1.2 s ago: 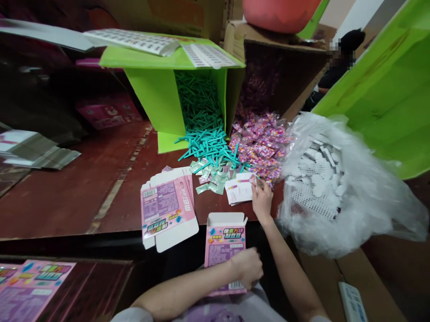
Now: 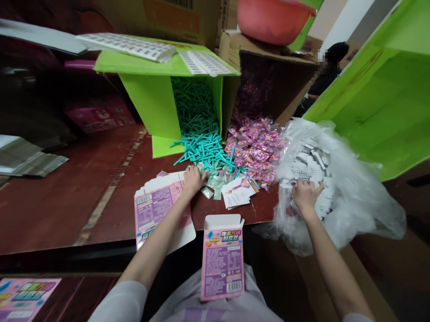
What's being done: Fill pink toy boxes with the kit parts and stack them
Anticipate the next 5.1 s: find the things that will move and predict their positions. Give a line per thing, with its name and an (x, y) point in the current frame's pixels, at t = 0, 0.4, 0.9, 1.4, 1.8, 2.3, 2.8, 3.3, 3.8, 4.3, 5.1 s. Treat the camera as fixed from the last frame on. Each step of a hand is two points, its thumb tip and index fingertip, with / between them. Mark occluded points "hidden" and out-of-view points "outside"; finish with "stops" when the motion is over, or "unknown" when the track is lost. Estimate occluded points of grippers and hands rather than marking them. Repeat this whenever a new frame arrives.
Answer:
pink toy box: (223, 259) (223, 259) (222, 258) (223, 261) (223, 261) (223, 261) (223, 261) (223, 261) (223, 263) (221, 268) (217, 267)
white plastic pegboard: hidden (288, 204) (263, 184) (234, 226) (233, 230) (231, 203) (222, 212) hidden hidden hidden (205, 227)
bag of colorful beads: hidden hidden (263, 157) (233, 181) (217, 200) (214, 192) (174, 189) (224, 217) (232, 214) (229, 226) (223, 229)
teal plastic stick: hidden (199, 169) (227, 223) hidden hidden hidden hidden hidden hidden hidden hidden
left hand: (206, 171)/(199, 171) (201, 171)/(198, 174) (222, 222)/(220, 222) (215, 214)/(202, 189) (219, 203)/(216, 189) (218, 195)/(213, 179) (164, 183)/(167, 187) (222, 207)/(213, 207) (216, 220)/(217, 206) (206, 234)/(212, 232) (202, 219)/(201, 213)
right hand: (297, 186)/(296, 184) (294, 174)/(290, 169) (266, 152)/(265, 156) (242, 186)/(242, 193) (233, 190)/(230, 193) (246, 205)/(248, 197) (232, 215)/(236, 209) (240, 216)/(241, 209) (231, 217)/(235, 203) (232, 222)/(225, 222) (226, 223)/(222, 222)

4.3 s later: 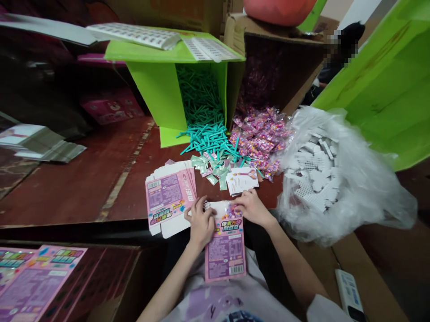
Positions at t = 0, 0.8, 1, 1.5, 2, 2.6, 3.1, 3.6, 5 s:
pink toy box: (225, 246) (221, 244) (221, 245) (221, 247) (222, 248) (226, 251) (225, 254) (195, 251) (91, 193)
pink toy box: (171, 197) (171, 197) (171, 197) (171, 197) (171, 197) (171, 197) (171, 197) (171, 197) (204, 232)
bag of colorful beads: (232, 210) (227, 212) (230, 211) (222, 219) hidden hidden hidden hidden hidden
left hand: (210, 217)/(216, 215) (207, 203)/(207, 197) (201, 203)/(200, 196) (210, 209)/(212, 212) (202, 216)/(211, 215) (214, 222)/(214, 203) (215, 231)/(217, 233) (182, 256)/(178, 241) (180, 212)/(182, 199)
right hand: (235, 206)/(229, 206) (230, 207)/(226, 206) (235, 203)/(230, 200) (226, 215)/(224, 214) (241, 214)/(240, 204) (238, 220)/(233, 219) (236, 233)/(234, 229) (241, 222)/(231, 218) (214, 207)/(215, 198)

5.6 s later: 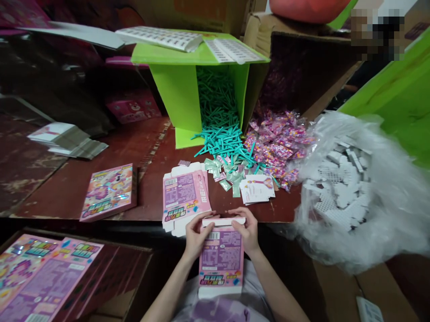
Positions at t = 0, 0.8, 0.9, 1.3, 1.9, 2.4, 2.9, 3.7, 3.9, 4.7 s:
pink toy box: (222, 255) (273, 284) (253, 263) (242, 252) stops
white plastic pegboard: hidden hidden hidden hidden hidden hidden hidden (337, 181) (308, 183) (277, 201)
white instruction card: (259, 186) (259, 186) (260, 187) (259, 186) (253, 215) hidden hidden hidden hidden hidden
left hand: (212, 223)/(212, 220) (261, 252)/(269, 242) (310, 290)/(298, 268) (273, 297)/(270, 288) (223, 182)/(224, 177) (221, 169)/(219, 164) (220, 166)/(217, 161) (229, 154)/(230, 155) (222, 148)/(222, 148) (244, 207)/(242, 189)
right hand: (232, 222)/(233, 216) (274, 191)/(276, 187) (272, 190)/(272, 186) (267, 189)/(271, 186) (258, 211)/(257, 212) (255, 208)/(251, 210) (283, 194)/(281, 185) (331, 181)/(332, 173) (297, 182)/(293, 173) (258, 197)/(258, 200)

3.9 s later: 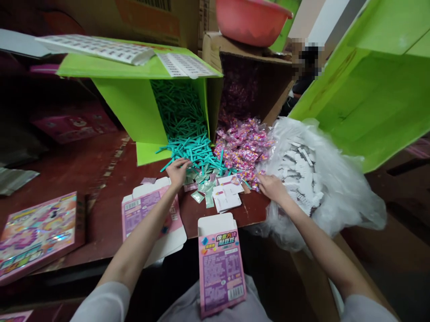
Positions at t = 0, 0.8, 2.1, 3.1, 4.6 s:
pink toy box: (221, 266) (221, 266) (221, 279) (218, 285) (212, 281)
white plastic pegboard: (272, 183) (240, 208) hidden hidden hidden
left hand: (189, 161)/(189, 161) (210, 221)/(210, 201) (211, 236)/(213, 243) (199, 244)/(199, 232) (198, 244)/(194, 228)
right hand: (263, 184)/(259, 176) (223, 207)/(224, 210) (239, 231)/(240, 221) (234, 241)/(229, 234) (228, 234)/(227, 228)

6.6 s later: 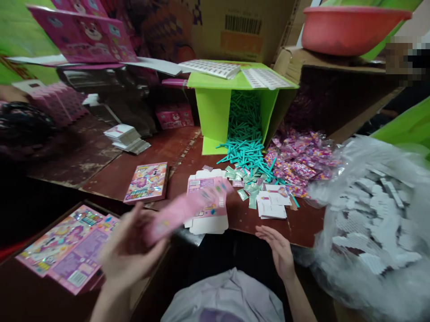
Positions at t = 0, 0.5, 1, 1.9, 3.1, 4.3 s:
pink toy box: (188, 225) (143, 179) stops
pink toy box: (207, 206) (203, 199) (205, 205) (241, 265) (243, 250) (255, 271)
right hand: (272, 239)/(262, 228) (214, 210)/(224, 200) (217, 216)/(223, 207) (260, 228)/(259, 221) (292, 199)/(292, 199) (352, 230)/(352, 240)

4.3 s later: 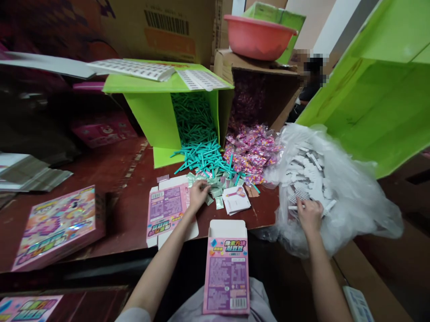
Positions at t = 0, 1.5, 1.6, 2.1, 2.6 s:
white plastic pegboard: (300, 194) (244, 220) (243, 221) (255, 214) (244, 222)
bag of colorful beads: hidden (221, 209) (216, 212) (202, 212) (209, 213)
left hand: (209, 185)/(209, 185) (225, 216)/(222, 201) (220, 213)/(217, 206) (195, 210)/(190, 209) (205, 210)/(198, 204)
right hand: (297, 201)/(299, 207) (221, 206)/(226, 209) (222, 208)/(223, 207) (220, 216)/(221, 213) (253, 216)/(257, 210)

